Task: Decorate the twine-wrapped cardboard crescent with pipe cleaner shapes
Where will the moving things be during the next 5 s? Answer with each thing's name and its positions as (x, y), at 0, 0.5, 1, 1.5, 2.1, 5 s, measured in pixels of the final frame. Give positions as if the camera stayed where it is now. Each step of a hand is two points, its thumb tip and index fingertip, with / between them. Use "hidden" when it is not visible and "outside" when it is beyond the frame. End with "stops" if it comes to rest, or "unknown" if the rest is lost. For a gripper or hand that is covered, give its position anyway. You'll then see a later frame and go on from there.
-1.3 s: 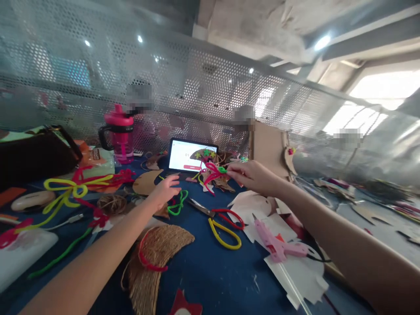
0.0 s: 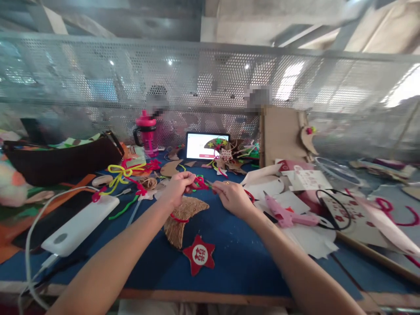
red pipe cleaner with green tip: (201, 183) (203, 194) (206, 197) (211, 189) (213, 199) (236, 217)
left hand: (198, 176)/(194, 182) (203, 182)/(200, 189) (207, 187)/(200, 193) (200, 180)/(193, 188) (212, 201)/(201, 209) unknown
right hand: (217, 190)/(214, 196) (212, 197)/(206, 192) (211, 205)/(212, 203) (233, 184)/(235, 186) (227, 187)/(230, 198) (286, 208)/(300, 232)

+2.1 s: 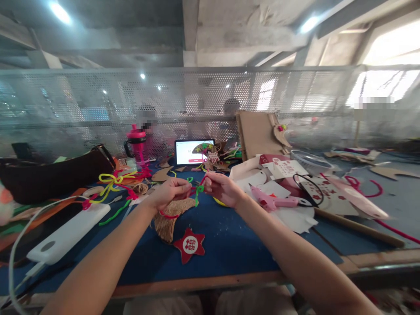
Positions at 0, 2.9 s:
red pipe cleaner with green tip: (196, 186) (214, 195)
right hand: (207, 174)/(211, 184) (252, 179)/(266, 198)

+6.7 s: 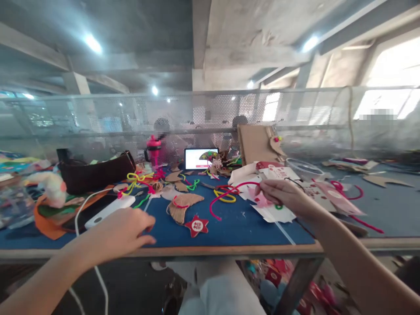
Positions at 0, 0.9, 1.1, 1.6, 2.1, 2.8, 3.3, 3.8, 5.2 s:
red pipe cleaner with green tip: (233, 188) (196, 179) (196, 180) (220, 187) (237, 192) (223, 179) (222, 195) (211, 209) (208, 212)
translucent glue stick: (147, 204) (147, 204) (147, 204) (147, 204) (173, 188) (214, 163) (217, 178) (198, 165) (193, 170)
left hand: (150, 243)/(141, 242) (168, 171)/(166, 175) (180, 175)/(180, 178) (184, 180)/(182, 188) (161, 192)/(153, 190) (210, 168)/(211, 177) (211, 179)/(211, 177) (195, 170)/(196, 171) (190, 175)/(192, 179)
right hand: (260, 184)/(258, 196) (218, 185)/(218, 192) (209, 185)/(210, 177) (200, 185)/(199, 188) (209, 179)/(206, 184) (217, 171)/(219, 173) (211, 178)/(214, 181) (222, 174)/(222, 177) (212, 186)/(215, 193)

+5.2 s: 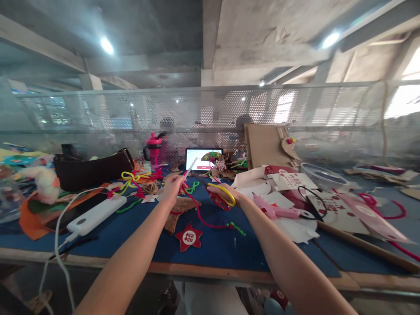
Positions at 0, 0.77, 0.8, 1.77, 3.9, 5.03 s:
red pipe cleaner with green tip: (202, 220) (197, 220) (197, 220) (191, 223) (191, 195) (172, 189)
red and yellow scissors: (219, 192) (215, 194) (215, 195) (213, 195) (222, 177) (216, 193)
translucent glue stick: (189, 171) (186, 170) (186, 170) (191, 170) (202, 180) (179, 173)
left hand: (184, 176)/(186, 181) (181, 178)/(184, 180) (182, 178)/(184, 181) (186, 179)/(188, 184) (199, 182)/(195, 191) (186, 173)/(191, 172)
right hand: (208, 191)/(212, 199) (204, 194)/(213, 200) (203, 194)/(213, 200) (200, 191)/(209, 202) (215, 177)/(212, 177) (208, 194)/(209, 197)

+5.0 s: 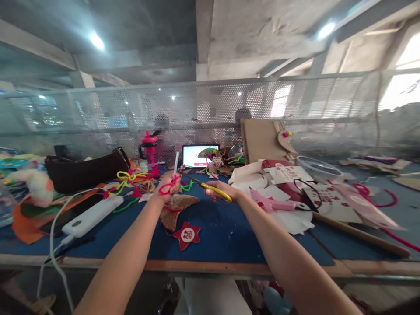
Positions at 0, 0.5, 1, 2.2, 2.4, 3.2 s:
red pipe cleaner with green tip: (169, 187) (169, 187) (170, 188) (145, 174) (144, 176) (136, 176)
red and yellow scissors: (213, 189) (212, 189) (211, 189) (220, 193) (221, 195) (223, 195)
translucent glue stick: (175, 171) (176, 171) (178, 172) (147, 169) (144, 169) (139, 170)
left hand: (182, 170)/(187, 169) (185, 173)/(189, 176) (186, 176)/(177, 186) (153, 165)/(153, 169) (151, 164)/(152, 170) (142, 164)/(142, 168)
right hand: (205, 191)/(206, 193) (203, 192)/(206, 194) (199, 190)/(209, 196) (220, 193)/(223, 187) (215, 189)/(219, 186) (168, 185)/(169, 185)

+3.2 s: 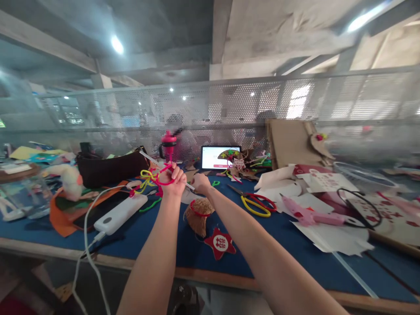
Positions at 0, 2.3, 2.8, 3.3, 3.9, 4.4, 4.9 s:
red pipe cleaner with green tip: (165, 176) (188, 176) (186, 177) (199, 179) (226, 183) (229, 178) (225, 177)
translucent glue stick: (168, 170) (185, 164) (183, 164) (196, 167) (219, 169) (212, 168) (206, 163)
left hand: (170, 163)/(172, 168) (187, 166)/(197, 171) (189, 167)/(197, 172) (201, 166)/(204, 172) (218, 172)/(214, 182) (211, 168)/(210, 176) (204, 166)/(204, 174)

